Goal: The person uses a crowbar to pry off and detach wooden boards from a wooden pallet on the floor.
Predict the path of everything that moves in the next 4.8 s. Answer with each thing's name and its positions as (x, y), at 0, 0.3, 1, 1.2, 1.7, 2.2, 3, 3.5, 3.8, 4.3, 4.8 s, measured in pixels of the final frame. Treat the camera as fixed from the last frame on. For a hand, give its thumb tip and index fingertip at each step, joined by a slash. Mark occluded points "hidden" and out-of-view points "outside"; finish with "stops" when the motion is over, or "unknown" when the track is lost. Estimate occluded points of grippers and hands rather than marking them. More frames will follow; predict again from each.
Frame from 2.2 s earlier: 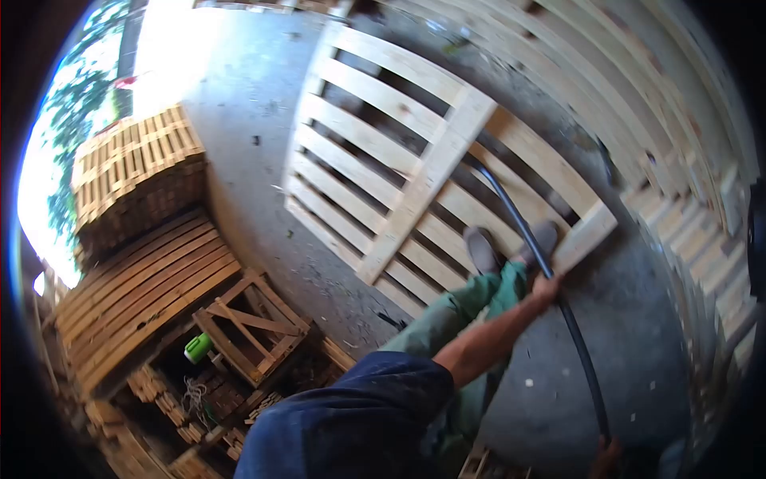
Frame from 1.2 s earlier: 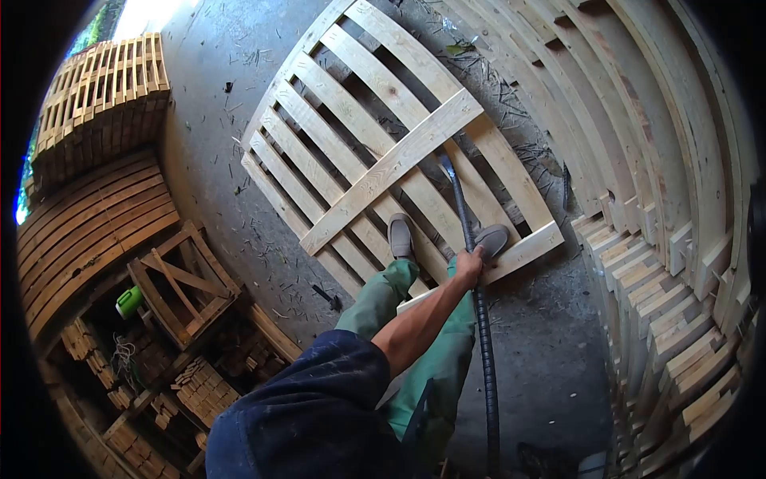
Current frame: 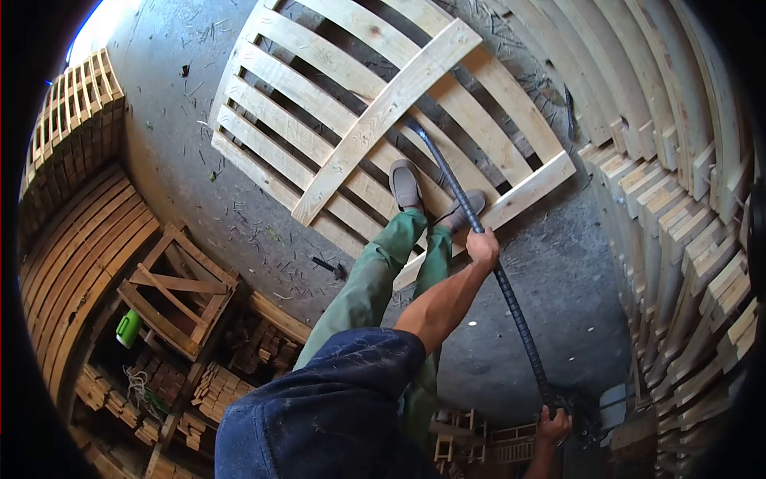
long dark steel crowbar: (494, 266) (467, 281) (494, 252) (487, 260) (474, 307) (431, 312) (439, 288) (450, 330) (442, 323) (433, 320) (455, 273)
left hand: (486, 227)/(481, 232) (468, 227)/(466, 239) (492, 221)/(490, 233) (487, 224)/(484, 235) (475, 252)/(470, 263) (440, 254)/(437, 263) (438, 254)/(437, 266) (452, 273)/(449, 283) (441, 254)/(438, 263) (432, 246)/(430, 256) (452, 245)/(453, 255)
right hand: (543, 412)/(554, 420) (500, 448)/(518, 454) (542, 364)/(551, 367) (529, 380)/(539, 383) (500, 455)/(510, 456) (455, 467)/(476, 470) (488, 402)/(494, 400) (461, 469)/(475, 476) (470, 449)/(482, 457) (462, 449)/(474, 460) (504, 386)/(512, 392)

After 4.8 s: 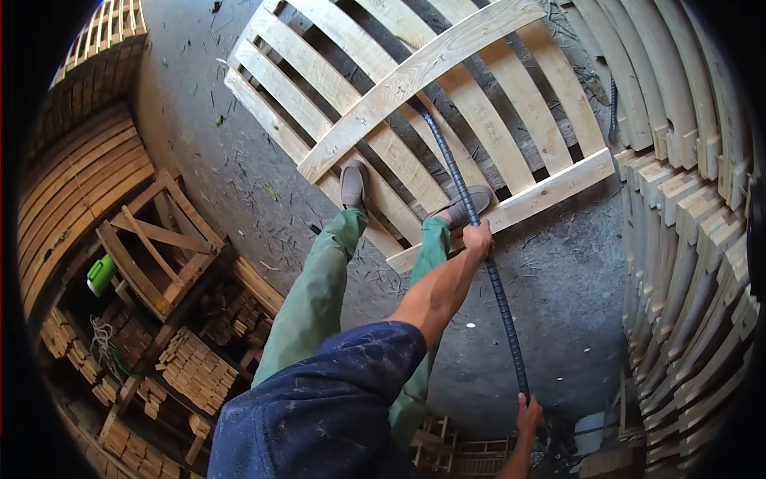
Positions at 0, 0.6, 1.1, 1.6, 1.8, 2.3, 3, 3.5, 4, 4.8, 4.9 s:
long dark steel crowbar: (486, 254) (452, 299) (395, 306) (437, 290) (434, 288) (402, 307) (439, 285) (441, 283) (416, 301) (374, 327) (364, 326)
left hand: (487, 219)/(486, 232) (465, 253)/(460, 264) (414, 247)/(411, 258) (433, 250)/(435, 263) (430, 248)/(431, 261) (415, 267)/(412, 275) (434, 246)/(436, 258) (439, 248)/(440, 258) (431, 263)/(425, 267) (389, 282)/(390, 292) (380, 274)/(378, 284)
right hand: (521, 395)/(528, 403) (457, 476)/(474, 477) outside (472, 445)/(487, 452) (470, 449)/(484, 457) (392, 469)/(407, 475) (467, 423)/(480, 426) (471, 417)/(480, 422) (395, 450)/(409, 454) (376, 468)/(396, 477) (366, 462)/(387, 472)

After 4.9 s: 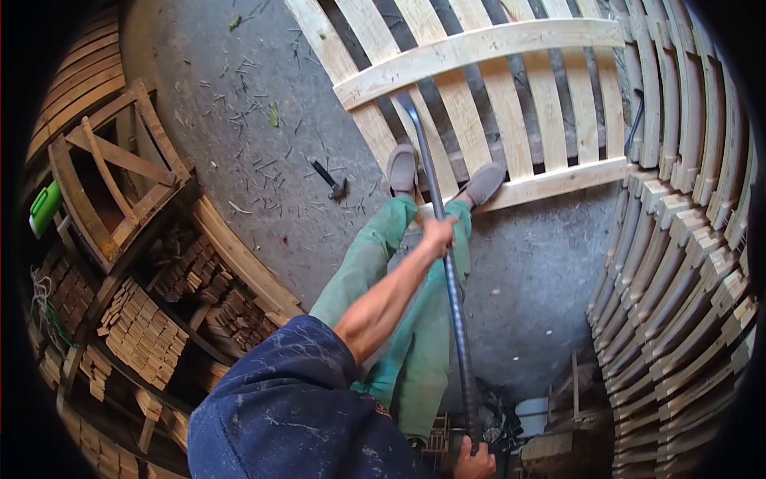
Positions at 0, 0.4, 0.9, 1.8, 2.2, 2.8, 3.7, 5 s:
long dark steel crowbar: (451, 273) (460, 259) (457, 261) (454, 255) (459, 251) (469, 294) (419, 300) (409, 266)
left hand: (456, 217)/(452, 228) (463, 219)/(461, 226) (462, 220)/(457, 226) (457, 214)/(456, 225) (463, 214)/(460, 222) (458, 236)/(451, 244) (417, 229)/(417, 239) (412, 233)/(409, 239)
right hand: (465, 439)/(480, 444) (484, 403)/(494, 410) (478, 411)/(488, 418) (473, 386)/(482, 392) (483, 369)/(489, 376) (503, 452)/(508, 452) (444, 437)/(456, 443) (429, 386)/(438, 391)

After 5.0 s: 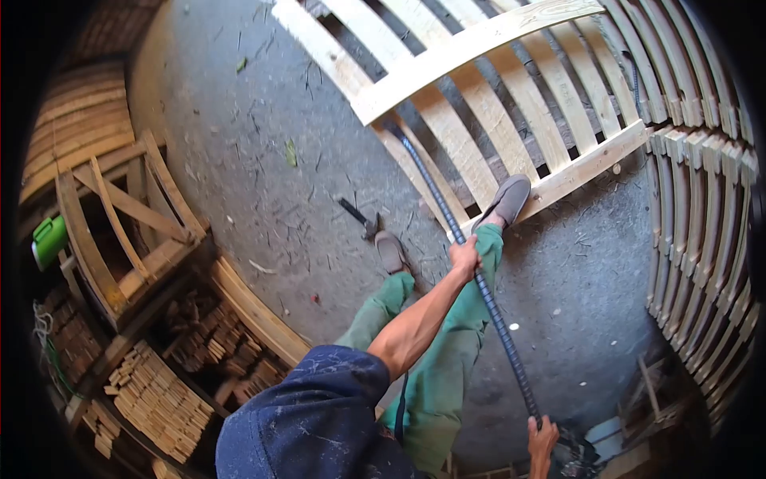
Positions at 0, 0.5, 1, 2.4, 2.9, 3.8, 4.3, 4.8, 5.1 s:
long dark steel crowbar: (479, 278) (458, 275) (474, 289) (435, 415) hidden hidden hidden hidden hidden
left hand: (473, 238)/(471, 246) (459, 233)/(456, 242) (460, 233)/(460, 234) (312, 307)/(316, 287) (470, 52)/(451, 67) unknown
right hand: (530, 421)/(540, 425) (515, 417)/(519, 415) (527, 435)/(534, 432) unknown

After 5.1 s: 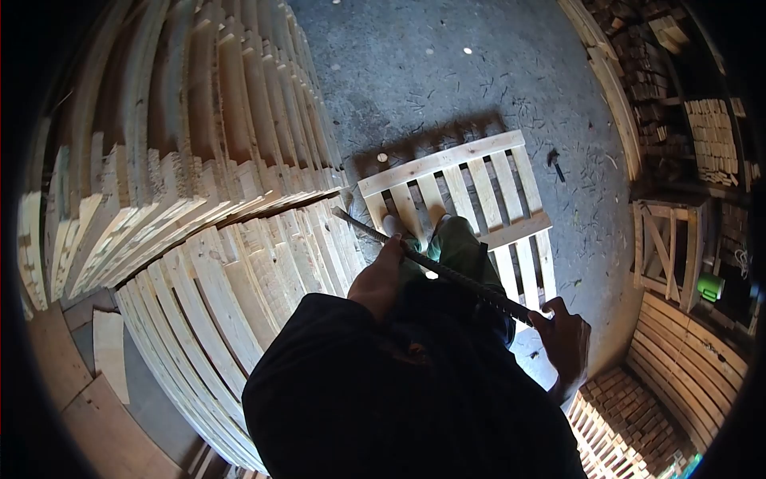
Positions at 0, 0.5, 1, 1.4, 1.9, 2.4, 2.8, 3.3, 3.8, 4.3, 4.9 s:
long dark steel crowbar: (438, 268) (444, 258) (448, 255) (437, 265) (440, 265) (451, 255) (418, 266) (433, 273) (439, 266) (430, 269) (431, 268)
left hand: (400, 233)/(400, 240) (415, 227)/(416, 234) (429, 234)/(429, 241) (426, 245)/(423, 250) (433, 245)/(432, 250) (438, 240)/(435, 244) (416, 242)/(411, 246) (427, 254)/(425, 257) (432, 248)/(430, 251) (423, 249)/(419, 253) (428, 250)/(426, 253)
right hand: (535, 315)/(551, 312) (516, 320)/(522, 313) (505, 323)/(510, 317) (483, 351)/(490, 357) (498, 347)/(502, 350) (514, 329)/(517, 331) (469, 359)/(474, 364) (481, 351)/(487, 354) (499, 349)/(503, 352) (476, 352)/(483, 355) (482, 354)/(488, 356)

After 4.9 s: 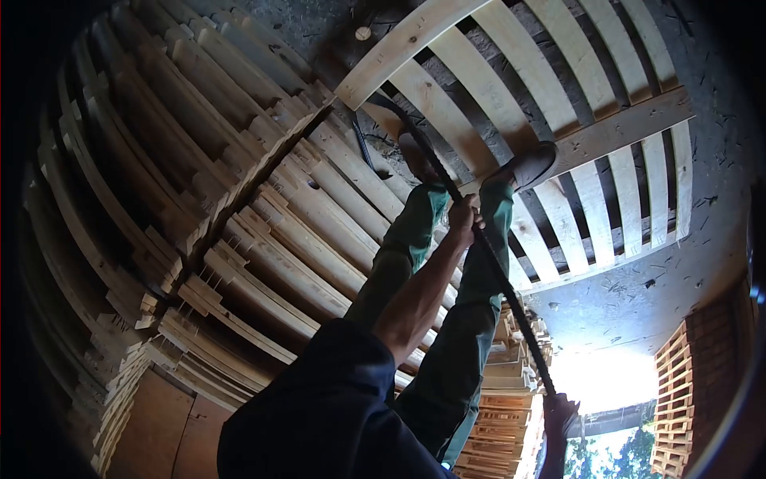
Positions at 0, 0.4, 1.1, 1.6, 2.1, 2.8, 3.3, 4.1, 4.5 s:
long dark steel crowbar: (480, 237) (486, 294) (478, 258) (497, 261) (486, 271) (512, 247) (527, 251) (578, 280) (570, 257)
left hand: (473, 195)/(469, 204) (492, 240)/(486, 247) (482, 198)/(477, 204) (494, 201)/(491, 206) (484, 198)/(477, 205) (501, 195)/(500, 202) (507, 188)/(502, 198) (547, 168)/(537, 179) (546, 174)/(543, 180)
right hand: (545, 400)/(552, 406) (502, 452)/(508, 460) (497, 448)/(502, 459) (526, 421)/(531, 434) (500, 447)/(508, 459) (551, 395)/(559, 403) (564, 406)/(574, 413) (570, 475)/outside (580, 418)/(586, 429)

